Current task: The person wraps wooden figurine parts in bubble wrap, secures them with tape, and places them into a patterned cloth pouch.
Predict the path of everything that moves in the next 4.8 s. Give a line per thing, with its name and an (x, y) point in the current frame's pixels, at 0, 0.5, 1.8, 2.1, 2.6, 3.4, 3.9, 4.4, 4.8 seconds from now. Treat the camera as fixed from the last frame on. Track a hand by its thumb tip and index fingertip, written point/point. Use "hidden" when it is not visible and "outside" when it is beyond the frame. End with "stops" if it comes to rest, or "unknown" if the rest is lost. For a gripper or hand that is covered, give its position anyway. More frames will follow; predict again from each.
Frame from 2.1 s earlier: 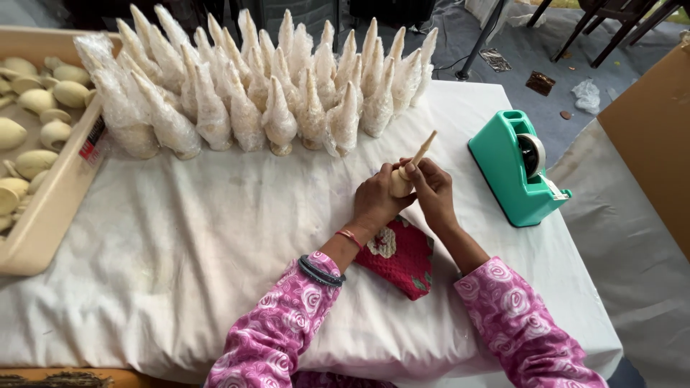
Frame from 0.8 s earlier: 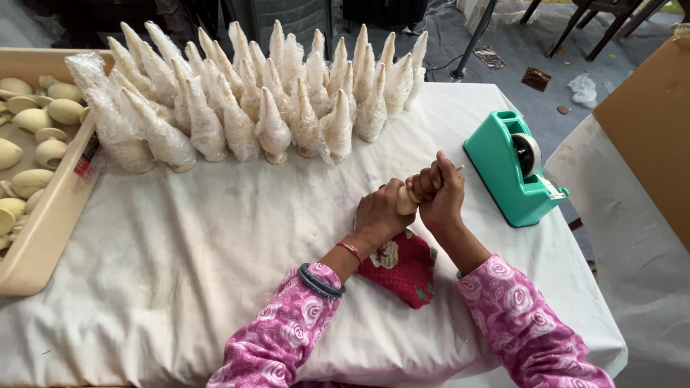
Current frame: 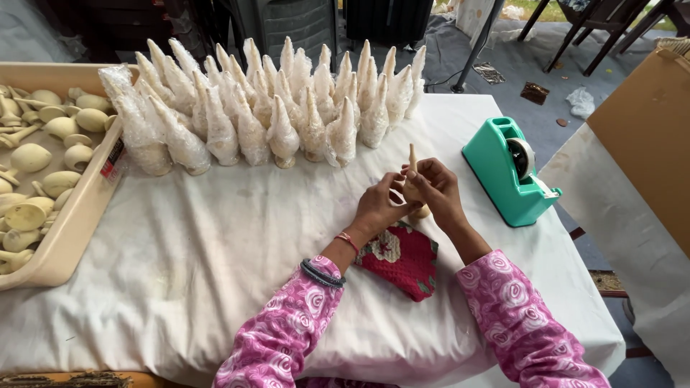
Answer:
wooden figurine with pointed stem: (414, 188) (412, 192) (410, 168) (406, 174) (399, 177) (408, 184) (410, 186) (408, 192) (405, 194)
red floral knitted cloth: (401, 259) (401, 259) (401, 259) (401, 259) (401, 270) (423, 168) (432, 171) stops
left hand: (422, 208)/(404, 181) (422, 212)/(404, 185) (395, 194)/(378, 151) (389, 188)/(383, 155) (408, 193)/(386, 157) (409, 192)/(401, 169) (418, 205)/(411, 183) (412, 206)/(416, 187) (413, 210)/(414, 190)
right hand: (412, 173)/(408, 171) (430, 167)/(425, 156) (399, 187)/(408, 158) (400, 189)/(408, 160) (389, 258)/(394, 239) (404, 179)/(416, 160) (417, 174)/(418, 165) (418, 176)/(416, 169) (425, 170)/(420, 165)

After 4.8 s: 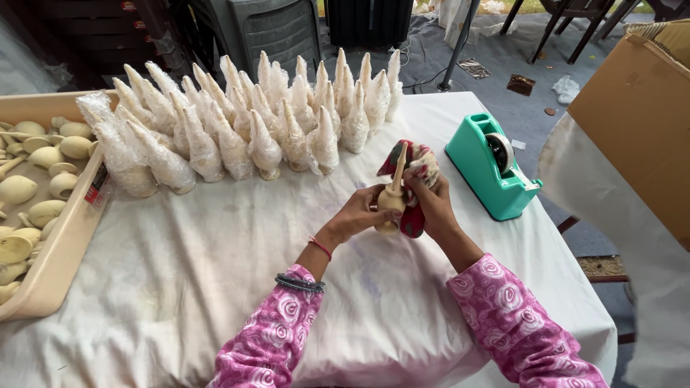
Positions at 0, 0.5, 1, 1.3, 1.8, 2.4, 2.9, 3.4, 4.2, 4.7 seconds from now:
wooden figurine with pointed stem: (391, 198) (386, 190) (367, 184) (375, 186) (378, 187) (377, 184) (381, 182) (377, 179) (377, 182) (381, 185)
red floral knitted cloth: (418, 172) (405, 183) (409, 201) (442, 214) (470, 241) (495, 236) stops
left hand: (400, 214)/(401, 194) (398, 202)/(387, 181) (385, 197)/(366, 174) (390, 200)/(376, 171) (385, 204)/(373, 169) (376, 210)/(358, 174) (266, 150)/(254, 101) (98, 99)/(83, 46) outside outside
right hand: (409, 174)/(405, 169) (401, 189)/(398, 169) (429, 206)/(410, 193) (449, 214)/(442, 187) (453, 218)/(445, 199) (374, 200)/(380, 172) (379, 200)/(387, 171) (380, 199)/(390, 168) (381, 202)/(384, 177) (393, 202)/(399, 174)

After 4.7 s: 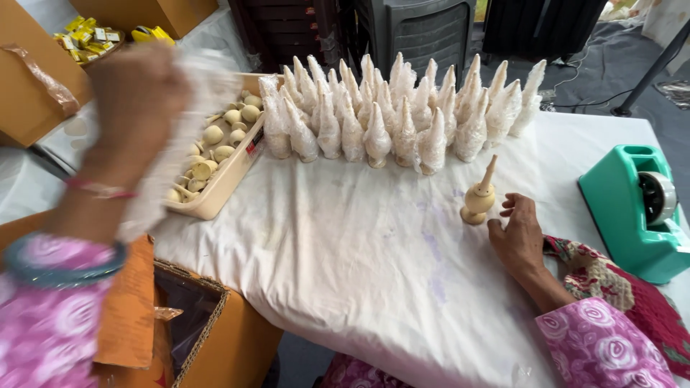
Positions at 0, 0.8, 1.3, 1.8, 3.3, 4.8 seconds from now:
clear bubble wrap sheet: (185, 124) (439, 252) (420, 247) (418, 250) (395, 243) (411, 249)
left hand: (197, 80)/(197, 79) (449, 217)/(443, 202) (362, 203)/(362, 203) (377, 193)/(372, 200) (353, 185)/(354, 192) (406, 224)/(415, 213)
right hand: (492, 221)/(508, 194) (447, 242)/(457, 215) (473, 244)/(467, 226) (458, 254)/(480, 212) (430, 212)/(439, 213) (391, 264)/(401, 216)

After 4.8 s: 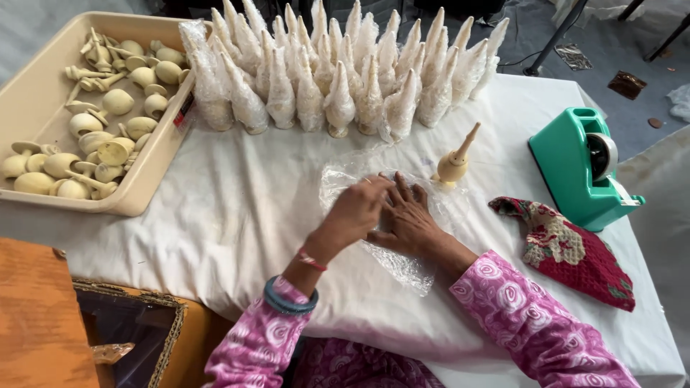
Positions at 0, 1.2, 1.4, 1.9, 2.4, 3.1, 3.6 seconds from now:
clear bubble wrap sheet: (386, 219) (401, 222) stops
left hand: (380, 194)/(388, 182) (407, 249)/(405, 188) (407, 255)/(407, 190) (407, 258)/(408, 193) (400, 273)/(419, 220) (400, 280)/(423, 232) (399, 282)/(424, 231)
right hand: (366, 237)/(372, 185) (469, 199)/(469, 197) (478, 195)/(479, 195) (461, 214)/(458, 200) (493, 185)/(494, 182) (486, 200)/(485, 188) (445, 175)/(465, 141)

